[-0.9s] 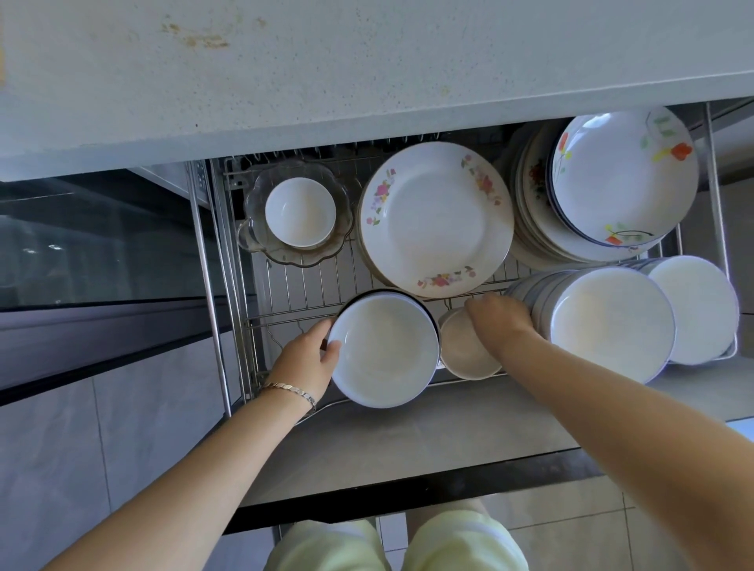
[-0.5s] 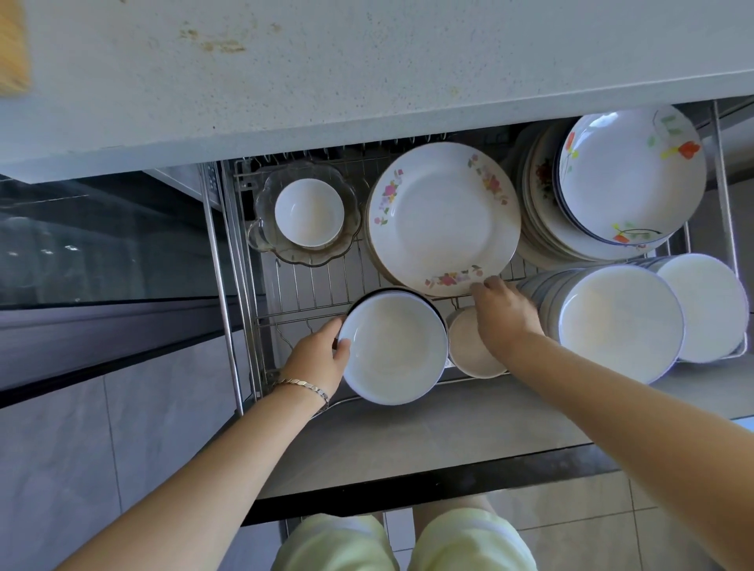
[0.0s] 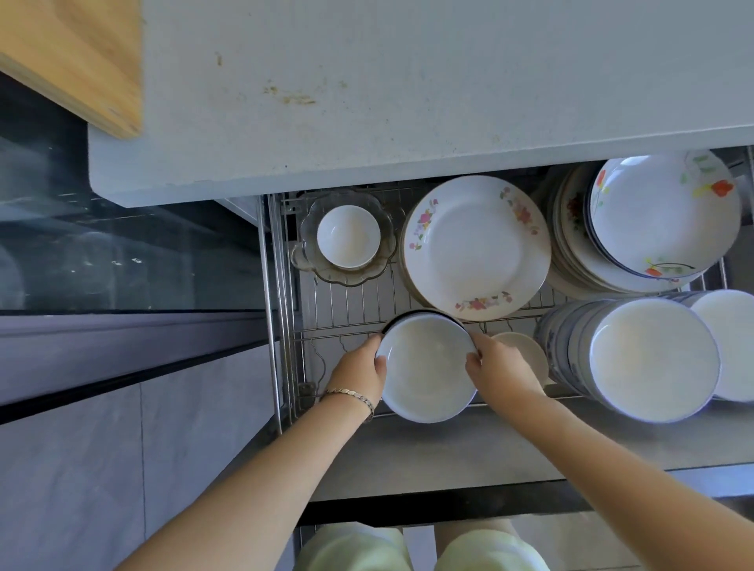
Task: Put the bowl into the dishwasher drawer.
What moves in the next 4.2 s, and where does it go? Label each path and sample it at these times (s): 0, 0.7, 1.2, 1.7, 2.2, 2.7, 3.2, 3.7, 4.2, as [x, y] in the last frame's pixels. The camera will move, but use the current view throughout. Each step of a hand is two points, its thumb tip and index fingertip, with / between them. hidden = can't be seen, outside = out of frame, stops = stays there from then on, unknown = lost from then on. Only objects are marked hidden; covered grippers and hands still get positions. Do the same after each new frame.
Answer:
wire dish rack drawer with dark front panel: [507, 341] [507, 341] [507, 341] [507, 341] [517, 325] [514, 319] [508, 277] [493, 228] [492, 201]
left hand: [379, 350]/[383, 344] [378, 347]/[372, 353] [384, 348]/[371, 344] [465, 424]/[477, 433] [527, 483]/[524, 486] [526, 483]/[508, 475] [526, 415]/[505, 402] [513, 258]/[520, 266] [519, 215]/[525, 187]
right hand: [475, 351]/[463, 333] [473, 347]/[470, 341] [470, 342]/[479, 330] [668, 438]/[680, 479] outside outside outside/[752, 368] [748, 237]/[719, 239] [753, 200]/[730, 156]

